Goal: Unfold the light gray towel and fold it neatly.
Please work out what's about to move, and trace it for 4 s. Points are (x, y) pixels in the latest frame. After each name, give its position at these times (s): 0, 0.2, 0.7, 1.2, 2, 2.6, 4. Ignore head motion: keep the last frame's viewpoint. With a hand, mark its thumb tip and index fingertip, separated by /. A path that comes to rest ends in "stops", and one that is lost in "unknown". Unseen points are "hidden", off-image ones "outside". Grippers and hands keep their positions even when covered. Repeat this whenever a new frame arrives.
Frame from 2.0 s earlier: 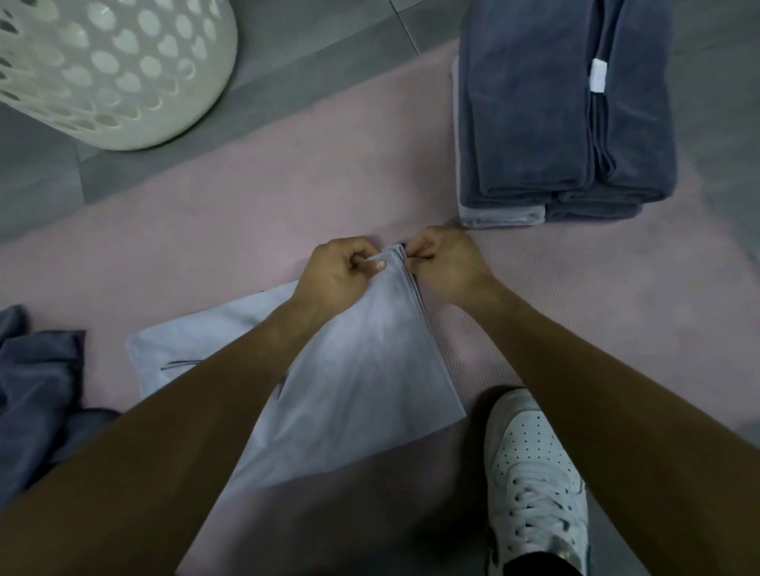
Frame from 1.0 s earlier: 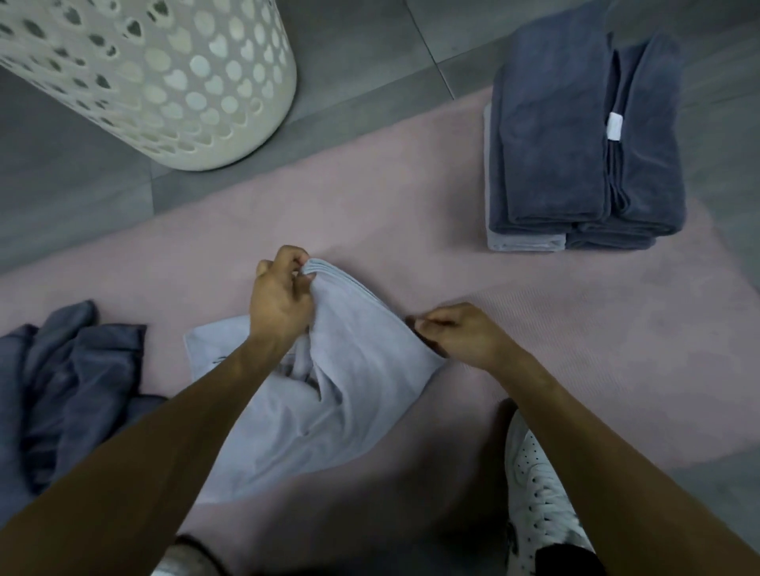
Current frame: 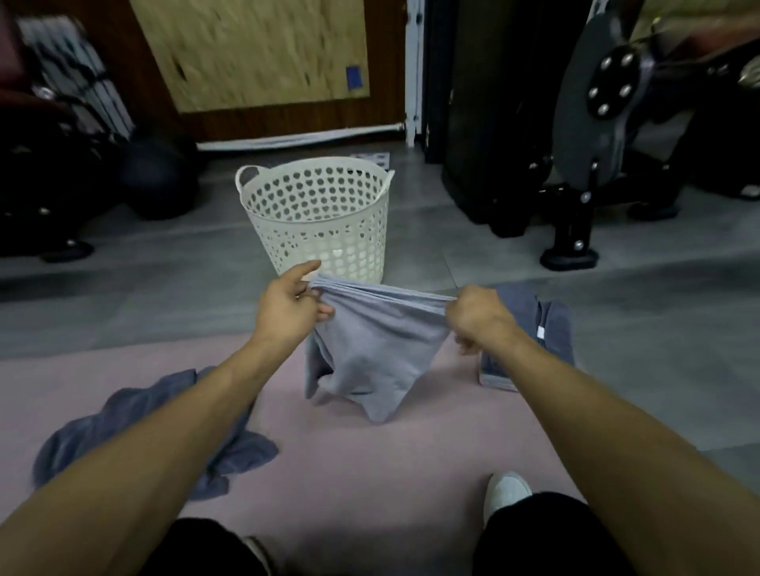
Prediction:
light gray towel: (374, 342) (377, 350) (384, 412) (375, 387) (369, 319) (384, 486) (390, 474)
left hand: (305, 295)/(323, 273) (292, 314)/(311, 311) (290, 332)/(309, 330) (313, 367)/(308, 357) (298, 294)/(302, 287) (333, 530)/(324, 525) (355, 453)/(345, 435)
right hand: (460, 310)/(456, 321) (458, 289)/(443, 301) (456, 305)/(448, 309) (446, 313)/(447, 321) (434, 269)/(425, 267) (467, 500)/(464, 502) (414, 435)/(418, 424)

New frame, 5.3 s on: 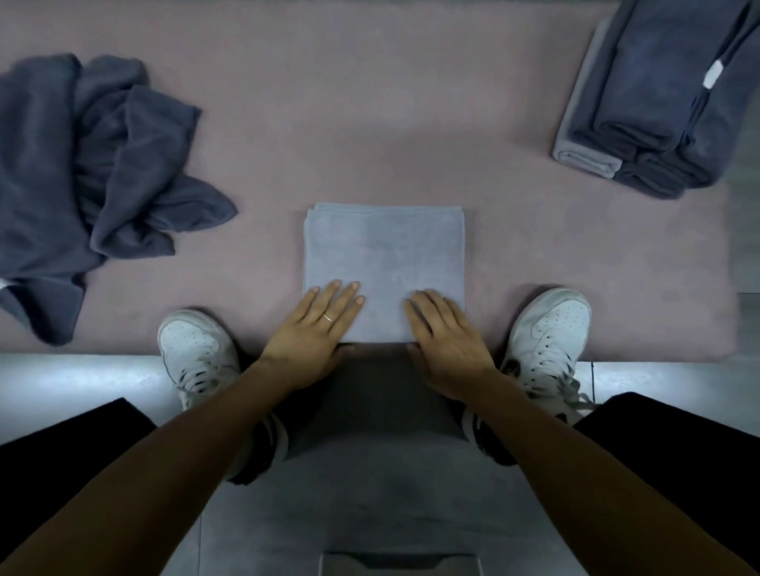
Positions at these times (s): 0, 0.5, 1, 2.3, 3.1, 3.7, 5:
light gray towel: (385, 271) (382, 281) (377, 301) (382, 294) (405, 319) outside (755, 70)
left hand: (350, 344)/(352, 296) (317, 328)/(354, 291) (309, 294)/(310, 280) (360, 290)/(369, 249) (358, 352)/(373, 303) (687, 179)/(728, 89) (675, 79)/(687, 11)
right hand: (413, 344)/(414, 305) (441, 334)/(419, 295) (457, 288)/(448, 280) (407, 283)/(409, 251) (432, 336)/(426, 289) outside (753, 82)/outside

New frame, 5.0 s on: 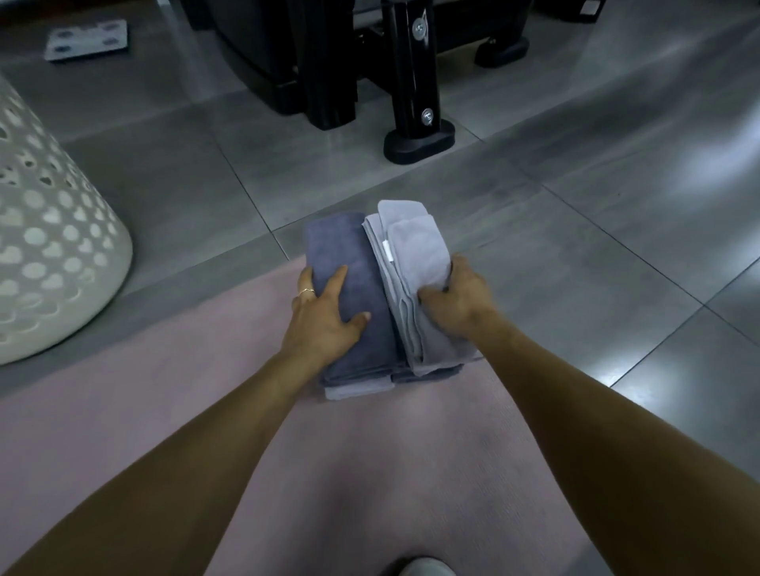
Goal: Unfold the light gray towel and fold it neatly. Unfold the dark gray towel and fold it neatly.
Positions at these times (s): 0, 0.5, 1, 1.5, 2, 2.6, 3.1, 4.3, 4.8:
light gray towel: (416, 279) (417, 276) (428, 289) stops
left hand: (367, 310)/(341, 263) (344, 316)/(338, 264) (375, 346)/(369, 255) (331, 315)/(344, 287) unknown
right hand: (423, 285)/(446, 265) (420, 278)/(454, 259) (412, 326)/(400, 237) (402, 286)/(399, 271) unknown

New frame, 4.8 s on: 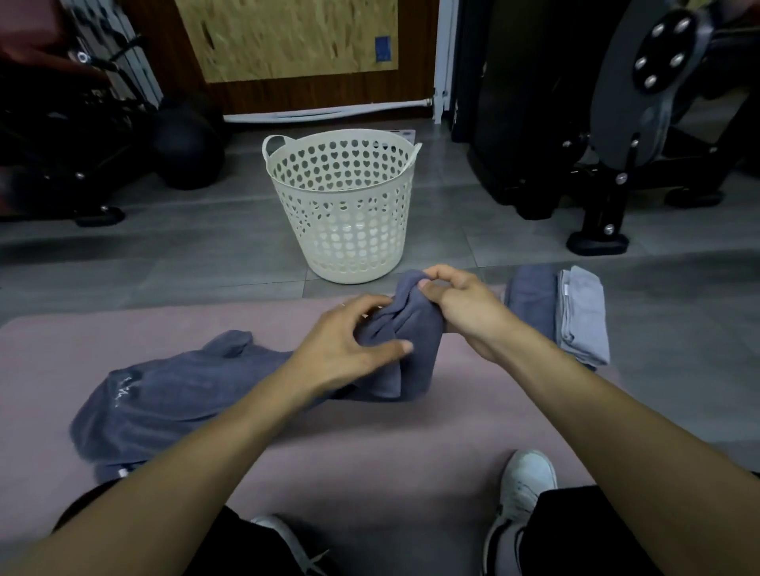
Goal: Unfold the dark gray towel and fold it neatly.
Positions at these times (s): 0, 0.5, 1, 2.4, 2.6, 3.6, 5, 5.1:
dark gray towel: (267, 374) (319, 355) (313, 374) (333, 392) (317, 372) (383, 109) outside (360, 43)
left hand: (408, 344)/(399, 304) (372, 279)/(372, 279) (380, 286)/(381, 290) (375, 295)/(380, 292) (334, 251)/(346, 258) unknown
right hand: (419, 281)/(409, 285) (408, 319)/(417, 295) (420, 320)/(413, 312) (461, 304)/(448, 317) (472, 267)/(449, 267) unknown

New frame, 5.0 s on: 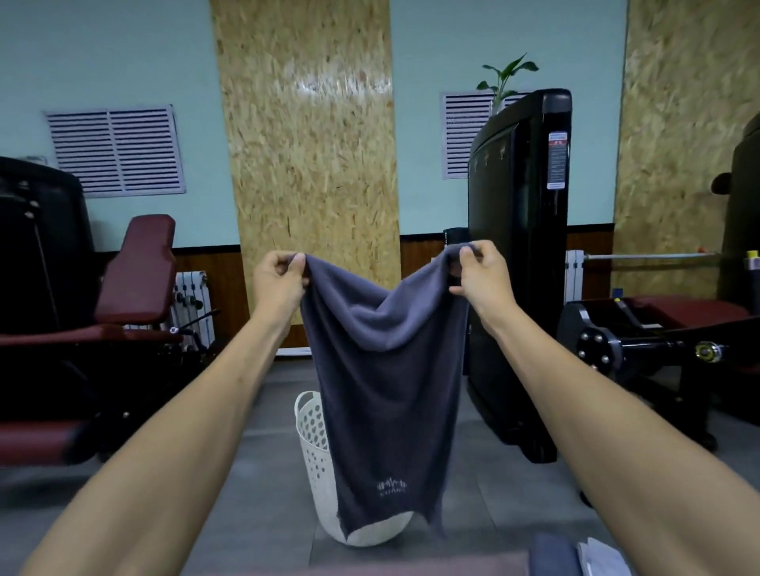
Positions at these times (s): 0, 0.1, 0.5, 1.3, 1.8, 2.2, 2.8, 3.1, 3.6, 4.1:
dark gray towel: (386, 386) (388, 426) outside outside outside outside outside outside outside outside
left hand: (299, 257)/(304, 261) (298, 285)/(301, 290) (315, 411)/(319, 413) outside outside outside outside outside outside outside
right hand: (462, 248)/(454, 251) (469, 276)/(458, 279) (495, 399)/(484, 406) outside outside outside outside outside stops

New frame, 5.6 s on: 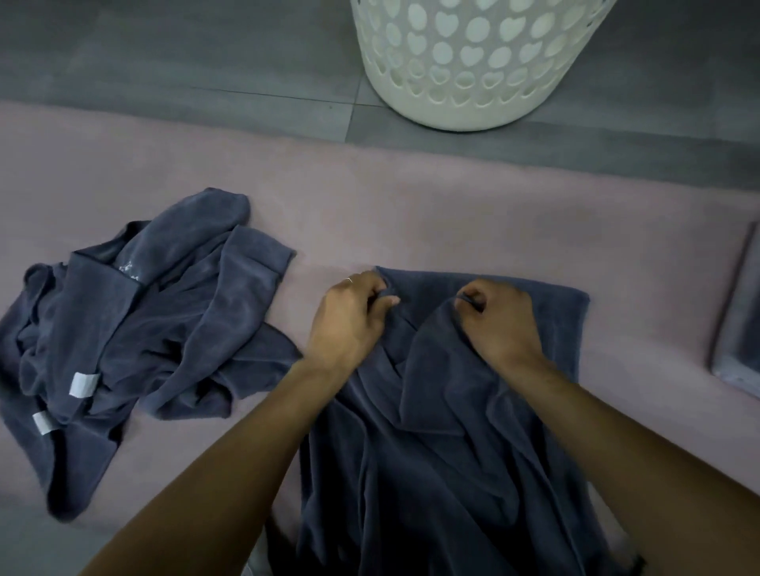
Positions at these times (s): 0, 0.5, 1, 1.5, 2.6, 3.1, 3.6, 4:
dark gray towel: (445, 422) (501, 441) (503, 438) (502, 447) hidden hidden hidden outside
left hand: (391, 296)/(380, 300) (544, 314)/(526, 316) (526, 307)/(518, 314) (514, 310)/(508, 316) unknown
right hand: (462, 297)/(459, 305) (577, 297)/(581, 296) (580, 292)/(591, 292) (575, 295)/(574, 307) unknown

